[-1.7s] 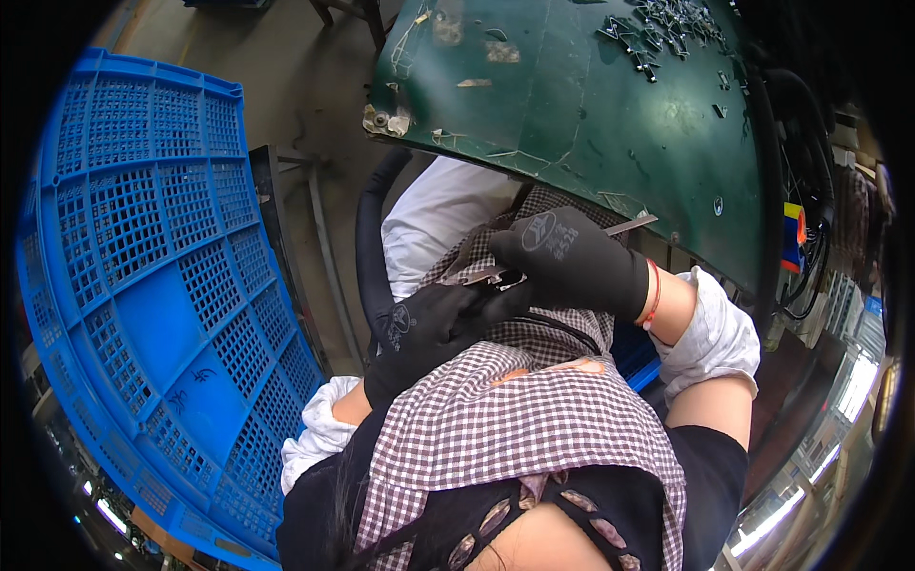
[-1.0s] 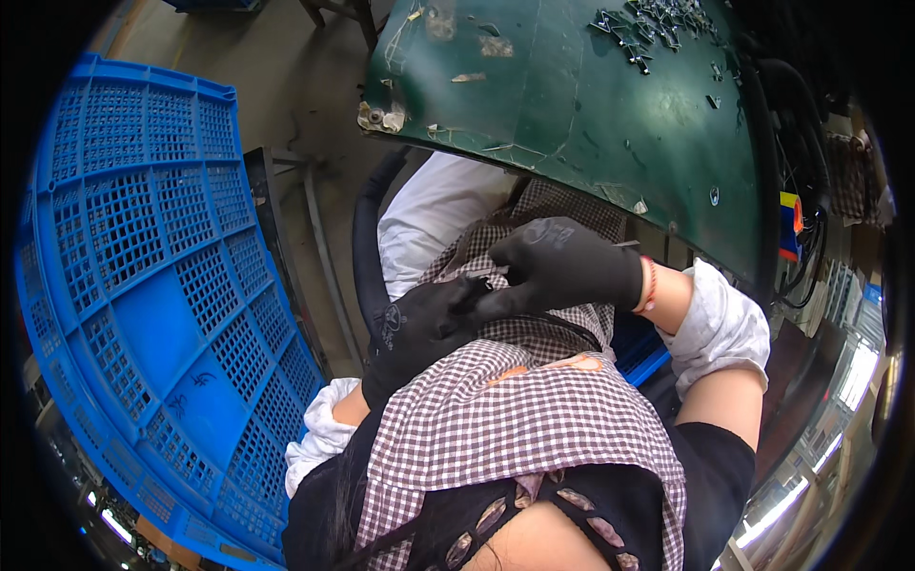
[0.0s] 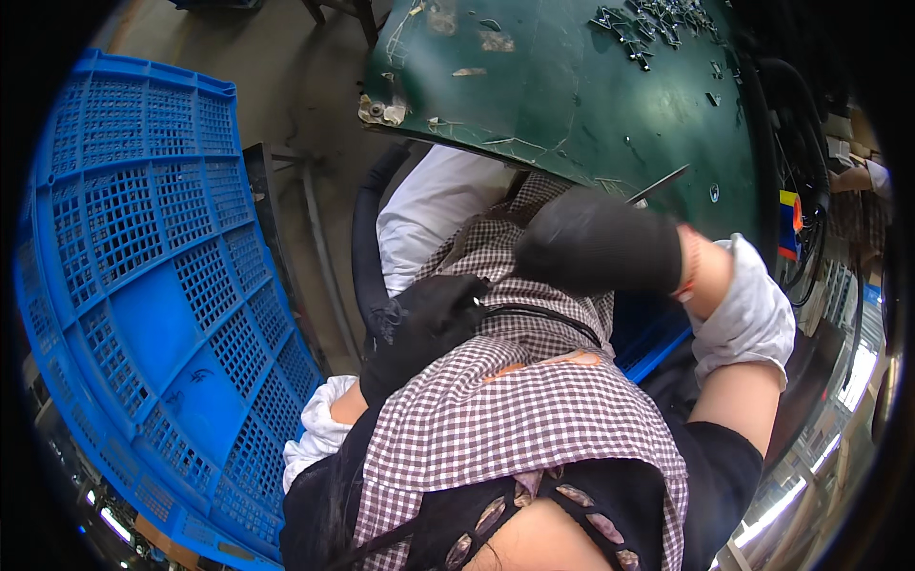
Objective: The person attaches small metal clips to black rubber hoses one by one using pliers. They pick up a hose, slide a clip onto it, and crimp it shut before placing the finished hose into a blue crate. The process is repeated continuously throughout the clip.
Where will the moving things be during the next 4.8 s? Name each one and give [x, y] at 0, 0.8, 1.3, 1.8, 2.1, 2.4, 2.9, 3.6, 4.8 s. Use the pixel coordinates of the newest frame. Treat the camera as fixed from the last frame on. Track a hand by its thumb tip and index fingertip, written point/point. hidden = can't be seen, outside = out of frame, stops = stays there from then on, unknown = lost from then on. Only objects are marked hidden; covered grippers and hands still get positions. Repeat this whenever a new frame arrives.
curved black foam-covered hose: [366, 243] [275, 383] [384, 245] [379, 228] [366, 221] [365, 231] [365, 226] [367, 235] [368, 241]
flat metal clip tool: [600, 217] [538, 200] [509, 208] [674, 112] [585, 237] [534, 264] [528, 258] [549, 237] [581, 210]
small metal spring clip: hidden [643, 56] [643, 56] [638, 57] [513, 227] [497, 230] [466, 238] [488, 249] [482, 274]
left hand: [476, 321]/[479, 280] [99, 458]/[49, 390] [445, 287]/[429, 213] [410, 246]/[384, 190] [433, 258]/[451, 227] [449, 277]/[461, 245] [470, 295]/[467, 245] [470, 313]/[456, 261] [473, 322]/[454, 276]
right hand: [538, 274]/[524, 265] [464, 216]/[452, 181] [458, 215]/[468, 191] [639, 67]/[649, 67] [526, 241]/[531, 215] [467, 287]/[474, 256] [464, 288]/[469, 273] [499, 284]/[484, 255] [543, 263]/[530, 254]

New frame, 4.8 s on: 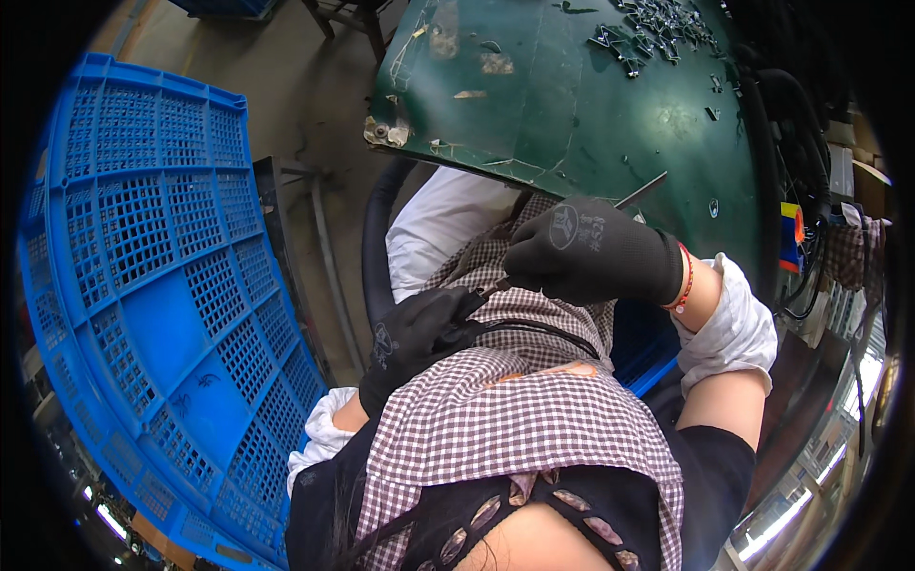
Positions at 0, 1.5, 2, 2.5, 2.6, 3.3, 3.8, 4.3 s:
curved black foam-covered hose: [375, 257] [702, 415] [629, 423] hidden hidden hidden hidden hidden
curved black foam-covered hose: outside outside outside outside outside outside hidden [370, 278]
left hand: [474, 338]/[456, 293] [736, 264]/[734, 227] [645, 261]/[656, 243] [554, 57]/[567, 37] [562, 12]/outside outside unknown
right hand: [541, 282]/[528, 274] [699, 453]/[709, 460] [591, 491]/[581, 497] [747, 355]/[755, 347] [722, 267]/[732, 252] [651, 107]/[652, 101] [672, 91]/[670, 78] [696, 105]/[687, 89]

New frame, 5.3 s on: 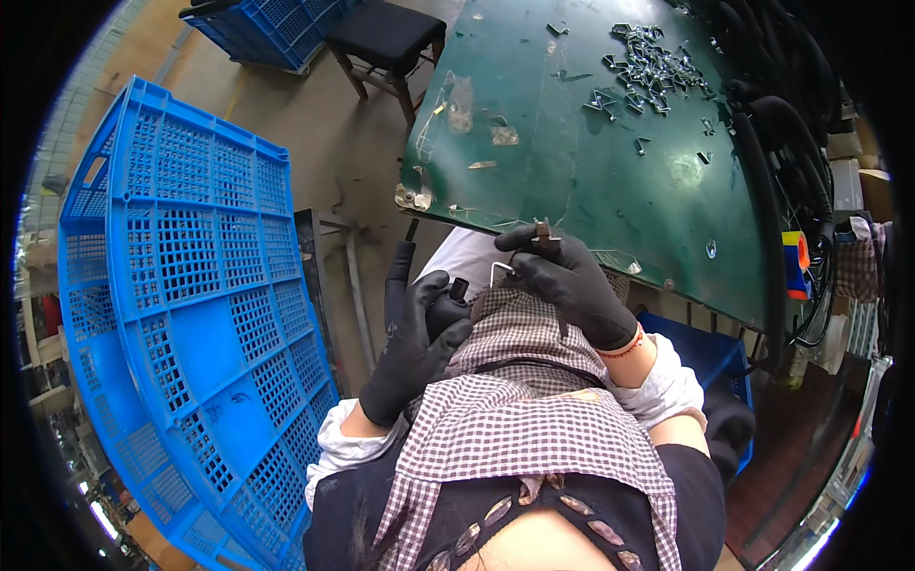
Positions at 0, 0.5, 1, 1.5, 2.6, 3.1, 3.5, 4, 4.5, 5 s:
curved black foam-covered hose: [396, 300] [398, 304] [410, 290] [411, 285] [401, 293] [402, 293] [400, 298] [400, 293] [401, 296] [399, 302]
flat metal clip tool: [552, 271] [539, 300] [529, 305] [626, 205] [530, 325] [556, 293] [551, 296] [522, 298] [571, 279] [570, 278]
small metal spring clip: [499, 270] [581, 169] [581, 169] [581, 174] [479, 315] [508, 289] [495, 307] [481, 310] [487, 321] hidden
left hand: [468, 327]/[439, 282] [479, 336]/[449, 278] [481, 362]/[455, 285] [470, 333]/[458, 285] [469, 335]/[475, 309] [489, 347]/[463, 301] [485, 358]/[474, 313] [485, 365]/[477, 326] [489, 358]/[474, 317] [490, 369]/[493, 333]
right hand: [517, 259]/[501, 246] [487, 291]/[501, 278] [472, 299]/[487, 309] [585, 182]/[590, 171] [478, 334]/[475, 321] [500, 313]/[502, 302] [501, 332]/[495, 318] [488, 341]/[486, 339] [539, 312]/[529, 305] [526, 323]/[522, 319]

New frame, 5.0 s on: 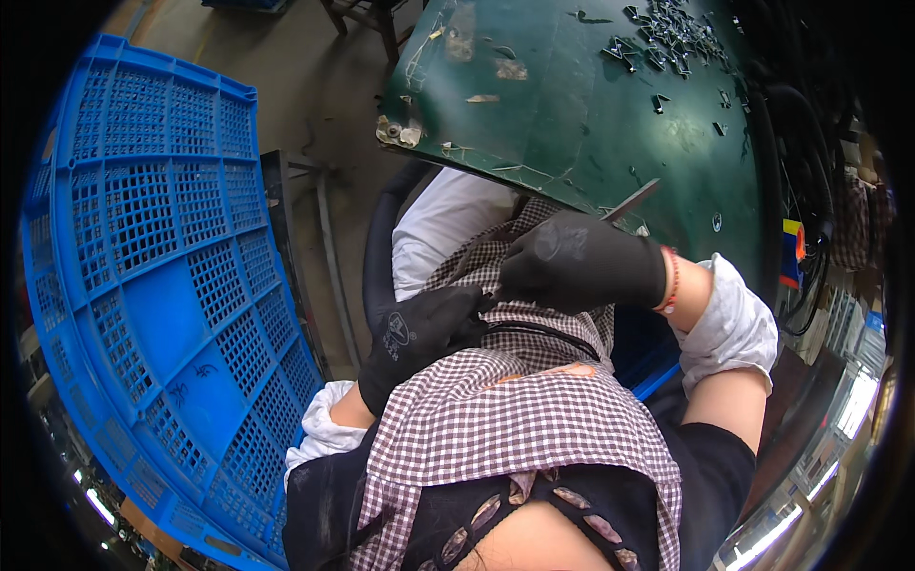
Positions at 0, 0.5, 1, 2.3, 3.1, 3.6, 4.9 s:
curved black foam-covered hose: [377, 257] [282, 371] [366, 273] [372, 235] [371, 241] [376, 251] [377, 259]
flat metal clip tool: [579, 238] [577, 211] [537, 268] [585, 242] [541, 281] [568, 246] [589, 242]
small metal spring clip: [659, 104] [659, 104] [659, 104] [535, 221] [496, 269] [506, 251] [494, 292]
left hand: [480, 333]/[484, 292] [161, 459]/[119, 394] [357, 302]/[300, 217] [464, 282]/[462, 253] [472, 311]/[472, 274] [467, 320]/[476, 292] [463, 340]/[481, 322]
right hand: [527, 286]/[521, 280] [497, 227]/[496, 153] [475, 299]/[487, 276] [527, 239]/[532, 209] [473, 310]/[474, 288] [505, 280]/[503, 251] [543, 286]/[536, 278]

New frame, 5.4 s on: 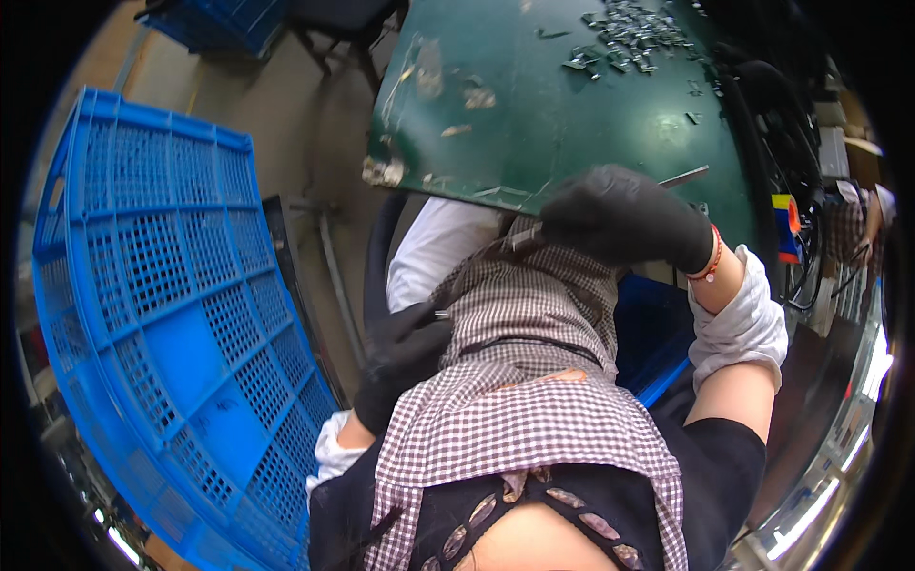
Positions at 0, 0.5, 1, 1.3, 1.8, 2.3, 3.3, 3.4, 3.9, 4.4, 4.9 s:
curved black foam-covered hose: [376, 271] [323, 140] [709, 158] [698, 467] [643, 462] [650, 437] hidden hidden hidden hidden hidden
flat metal clip tool: [612, 207] [619, 207] [732, 396] hidden hidden hidden [701, 170] [698, 169] hidden hidden hidden
left hand: [442, 342]/[445, 322] [282, 471]/[271, 436] [627, 204]/[632, 118] [599, 246]/[614, 228] [556, 247]/[570, 237] [561, 286]/[578, 272] [486, 231]/[487, 223] [489, 238]/[490, 238] [369, 202]/[369, 189] [120, 384]/[123, 355] [119, 347]/[124, 333]
right hand: [556, 252]/[540, 233] [519, 265]/[492, 242] [712, 350]/[742, 336] [726, 459]/[718, 471] [673, 466]/[673, 468] [637, 470]/[636, 470] [671, 178]/[700, 155] [667, 183]/[696, 157] [660, 101]/[687, 80] [85, 152]/[79, 151] [87, 180]/[93, 167]

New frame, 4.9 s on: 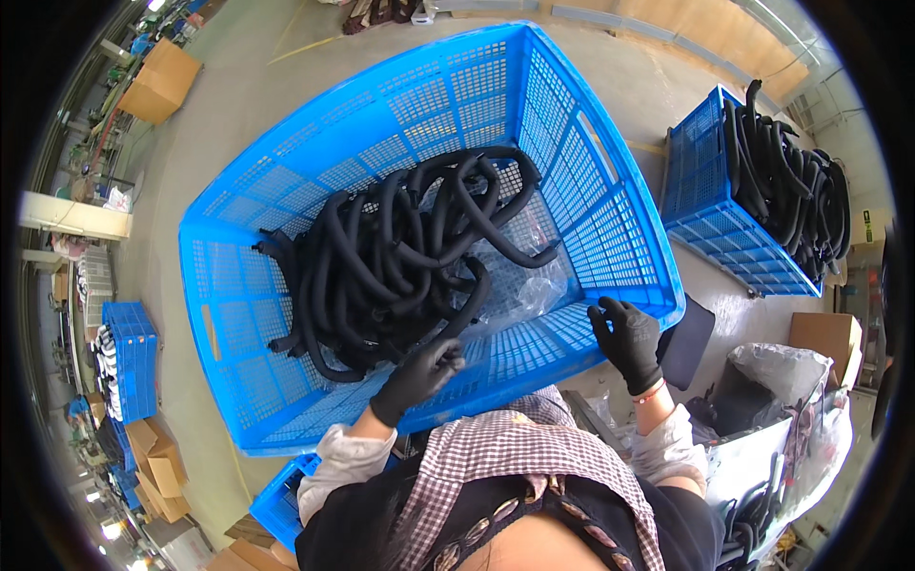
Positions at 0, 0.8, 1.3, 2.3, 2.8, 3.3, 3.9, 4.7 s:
bunch of curved black hoses: [483, 228] [478, 216] [463, 200] [511, 238] [537, 238] [569, 253] [547, 256] [501, 284]
curved black foam-covered hose: hidden [497, 199] [497, 199] [497, 199] [473, 240] [507, 240] [490, 233] [477, 292]
left hand: [461, 366]/[464, 347] [485, 215]/[467, 213] [465, 227]/[450, 198] [525, 288]/[524, 262] [459, 239]/[445, 227] [508, 262]/[501, 246] [477, 272]/[475, 253] [467, 306]/[463, 310]
right hand: [594, 313]/[603, 306] [602, 325]/[608, 321] [601, 325]/[608, 320] [506, 261]/[518, 251] [534, 249]/[533, 248] [571, 256]/[563, 259] [554, 266]/[534, 263] [494, 306]/[485, 316]

